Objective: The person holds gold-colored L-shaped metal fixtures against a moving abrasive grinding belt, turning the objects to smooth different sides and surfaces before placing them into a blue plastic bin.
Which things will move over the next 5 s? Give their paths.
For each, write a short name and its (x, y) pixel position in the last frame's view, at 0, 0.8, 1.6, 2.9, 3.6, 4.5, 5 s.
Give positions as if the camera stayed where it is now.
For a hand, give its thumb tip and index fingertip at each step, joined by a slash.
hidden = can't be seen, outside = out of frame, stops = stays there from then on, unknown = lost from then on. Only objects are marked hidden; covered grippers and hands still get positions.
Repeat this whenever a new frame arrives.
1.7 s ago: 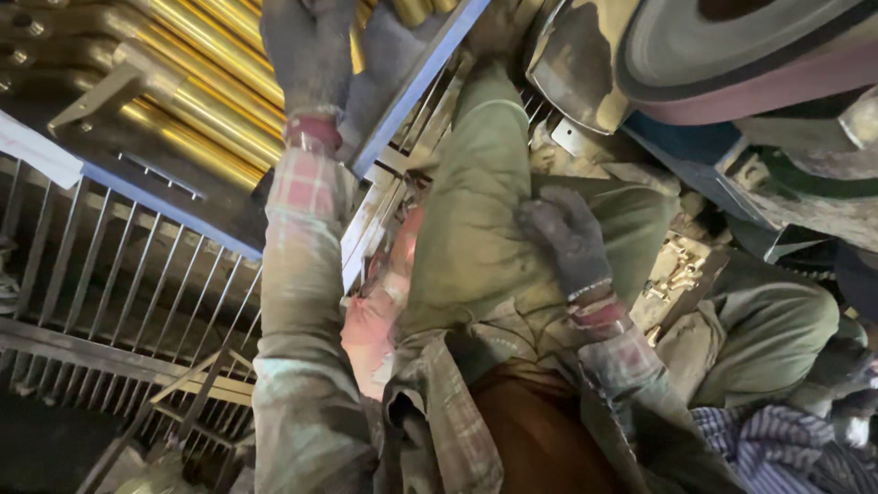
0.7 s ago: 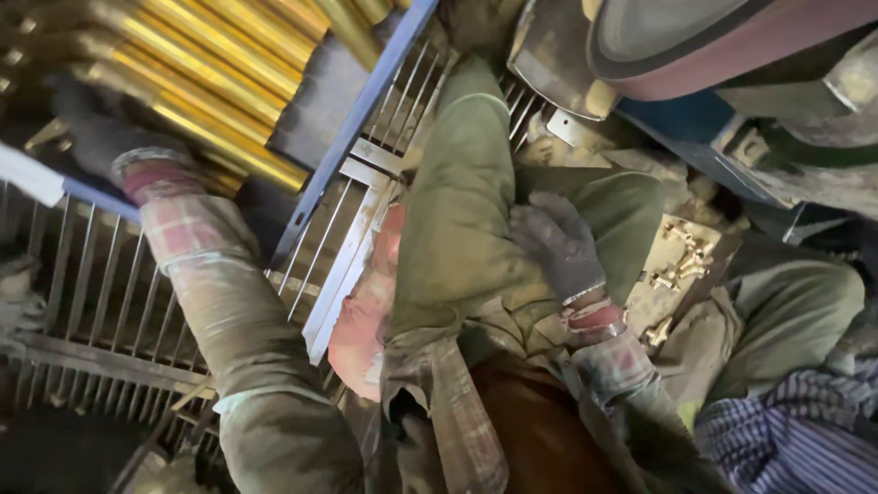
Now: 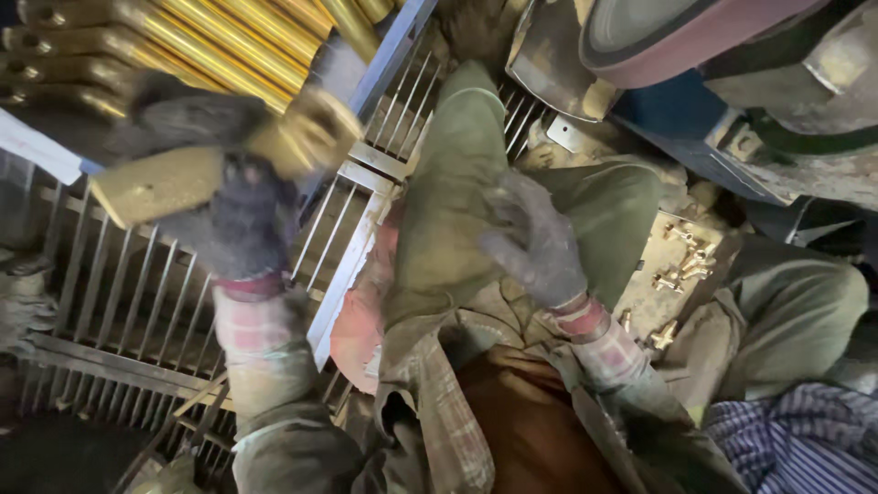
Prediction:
gold L-shaped brass faucet fixture: (268, 151) (619, 274) (622, 300) (620, 213) (609, 189) (619, 265) (618, 243)
left hand: (199, 145)/(153, 111) (470, 228)/(456, 192) (475, 227)/(477, 187) (538, 132)/(537, 115) (515, 120)/(513, 121) (546, 183)/(555, 175) (535, 167)/(544, 154)
right hand: (485, 243)/(507, 179) (608, 321)/(586, 255) (637, 339)/(589, 295) (654, 164)/(621, 167) (642, 140)/(604, 146) (598, 306)/(581, 271) (609, 281)/(584, 240)

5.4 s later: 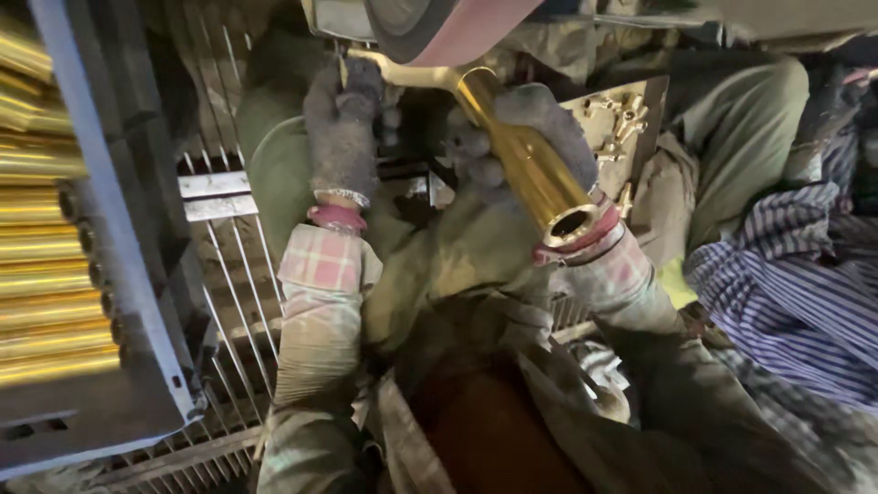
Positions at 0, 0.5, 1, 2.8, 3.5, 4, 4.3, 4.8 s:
gold L-shaped brass faucet fixture: (510, 140) (523, 146) (524, 247) (456, 79) (438, 60) (451, 62) (458, 57) (468, 50)
left hand: (368, 69)/(370, 60) (376, 69)/(363, 38) (347, 211)/(326, 159) (422, 130)/(411, 101) (375, 98)/(382, 69) (405, 110)/(402, 89) (416, 107)/(410, 99) (401, 117)/(400, 73)
right hand: (527, 103)/(484, 111) (534, 144)/(494, 119) (491, 299)/(467, 220) (468, 82)/(474, 45) (456, 58)/(462, 40) unknown

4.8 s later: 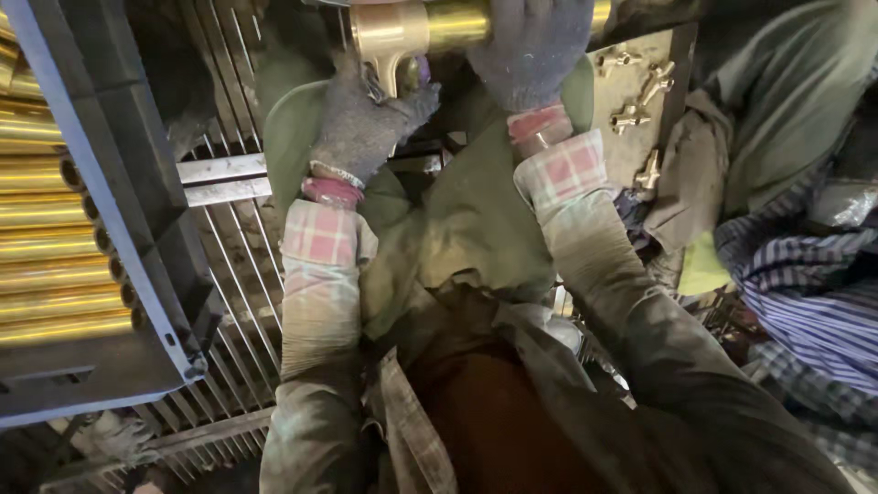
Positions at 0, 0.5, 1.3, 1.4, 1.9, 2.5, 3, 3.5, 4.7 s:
gold L-shaped brass faucet fixture: (464, 23) (447, 37) (448, 38) (442, 47) (447, 47) (438, 45) (448, 36) (440, 35) (521, 248)
left hand: (405, 93)/(403, 52) (428, 89)/(413, 97) (412, 98)/(379, 46) (397, 99)/(383, 66) (403, 91)/(402, 89) (361, 75)/(374, 56) (394, 91)/(381, 95) (400, 100)/(378, 56) (386, 205)/(364, 167)
right hand: (496, 12)/outside (466, 34)/(470, 14) (474, 37)/outside (460, 43)/(459, 8) (448, 44)/(443, 13) (454, 39)/(444, 0) (440, 39)/(443, 19) (451, 36)/outside (509, 291)/(484, 233)

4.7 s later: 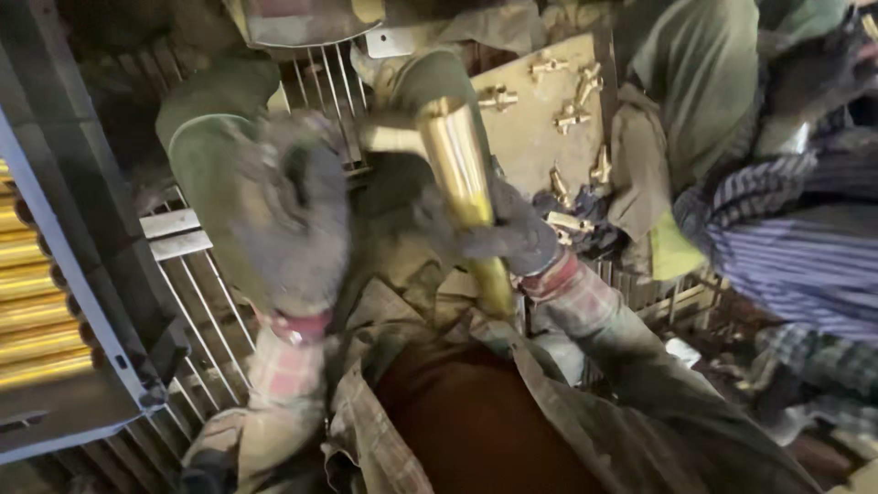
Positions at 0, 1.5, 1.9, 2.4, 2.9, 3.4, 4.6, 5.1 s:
gold L-shaped brass faucet fixture: (471, 199) (270, 41) (274, 42) (261, 42) (275, 59) (249, 30) (236, 63) (245, 54)
left hand: (328, 163)/(300, 128) (242, 32)/outside (249, 38)/outside (252, 17)/outside (260, 51)/outside (240, 11)/outside (242, 46)/outside (248, 54)/outside
right hand: (466, 242)/(434, 191) (344, 113)/(342, 99) (370, 116)/(355, 84) (347, 135)/(332, 80) (376, 104)/(363, 100) (335, 128)/(313, 60) (324, 130)/(315, 112) (323, 92)/(348, 115)

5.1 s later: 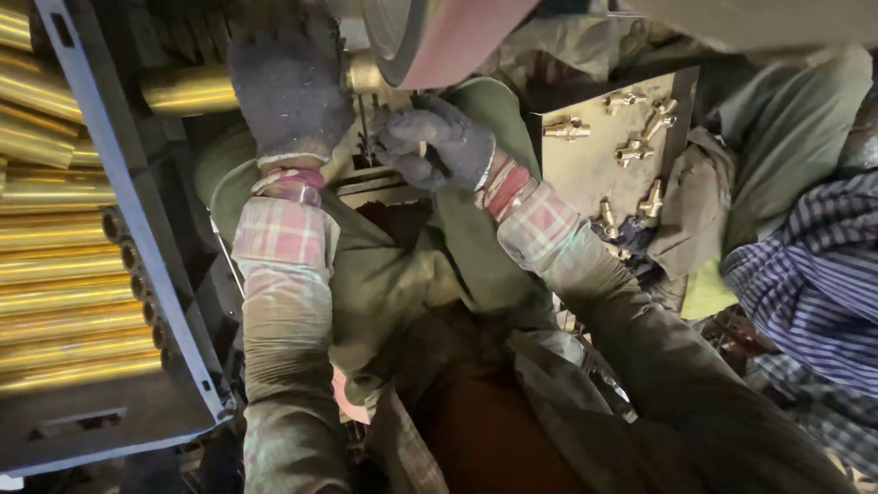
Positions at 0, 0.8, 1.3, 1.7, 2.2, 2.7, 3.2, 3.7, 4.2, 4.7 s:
gold L-shaped brass faucet fixture: (322, 80) (444, 233) (462, 221) (409, 156) (406, 118) (402, 118) (414, 129) (423, 139) (451, 217) (470, 236)
left hand: (321, 73)/(309, 18) (395, 223)/(365, 183) (389, 194)/(372, 125) (327, 77)/(314, 31) (317, 34)/outside (335, 41)/(317, 0) (345, 66)/(313, 9) (345, 68)/(296, 4) (361, 188)/(331, 154) (398, 204)/(362, 144)
right hand: (397, 128)/(416, 148) (444, 264)/(422, 246) (491, 273)/(442, 246) (431, 202)/(408, 199) (419, 129)/(379, 136) (407, 117)/(365, 124) (417, 141)/(391, 149) (433, 163)/(413, 183) (486, 325)/(466, 247) (513, 360)/(482, 294)

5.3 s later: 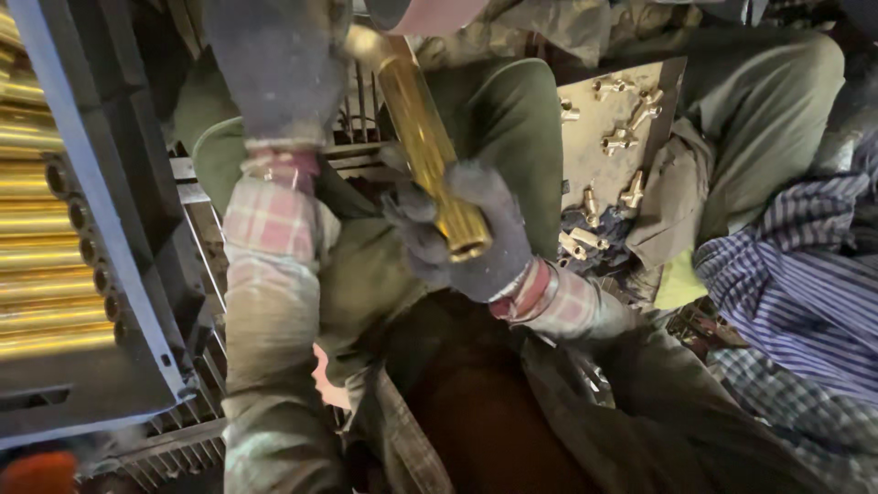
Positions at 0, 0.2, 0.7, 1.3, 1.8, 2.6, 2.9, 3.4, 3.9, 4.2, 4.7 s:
gold L-shaped brass faucet fixture: (418, 130) (411, 120) (414, 125) (462, 226) (444, 202) (408, 131) (437, 190) (410, 145) (399, 113) stops
left hand: (329, 36)/outside (305, 32)/outside (313, 32)/(307, 4) (367, 175)/(317, 147) (366, 107)/(324, 61) (326, 34)/outside (353, 137)/(312, 86) (356, 72)/outside (354, 33)/outside (359, 60)/(314, 19) (371, 51)/(324, 22)
right hand: (462, 176)/(390, 159) (447, 138)/(377, 137) (462, 155)/(378, 154) (468, 354)/(450, 276) (471, 316)/(434, 249) (435, 187)/(385, 182) (451, 318)/(435, 249) (434, 224)/(405, 192) (399, 194)/(403, 164) (389, 193)/(410, 125) (404, 192)/(397, 132)

